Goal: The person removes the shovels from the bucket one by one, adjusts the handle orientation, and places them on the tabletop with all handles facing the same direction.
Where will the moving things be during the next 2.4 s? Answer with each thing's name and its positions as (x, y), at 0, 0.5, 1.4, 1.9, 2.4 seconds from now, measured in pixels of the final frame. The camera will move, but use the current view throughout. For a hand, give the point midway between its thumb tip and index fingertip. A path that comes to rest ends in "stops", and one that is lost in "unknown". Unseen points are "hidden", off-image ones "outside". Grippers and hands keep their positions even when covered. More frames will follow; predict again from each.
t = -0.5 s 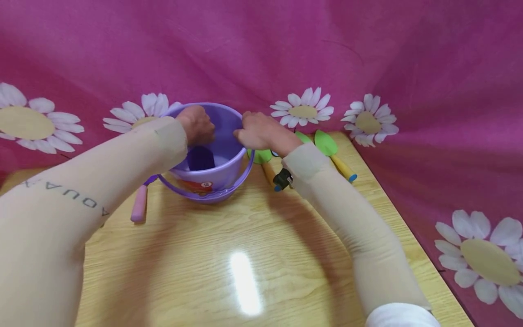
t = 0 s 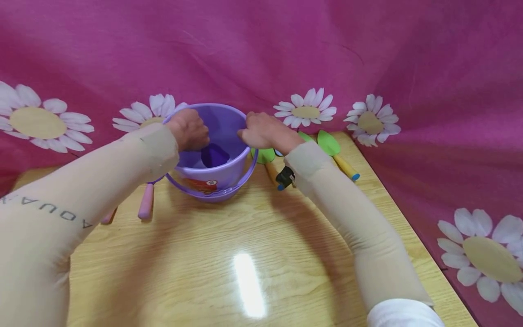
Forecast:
purple toy shovel with pink handle: hidden hidden (174, 121) (145, 120) (106, 133)

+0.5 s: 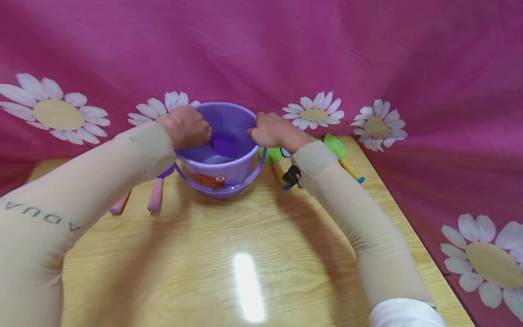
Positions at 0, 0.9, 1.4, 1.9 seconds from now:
purple toy shovel with pink handle: hidden (189, 118) (162, 116) (124, 128)

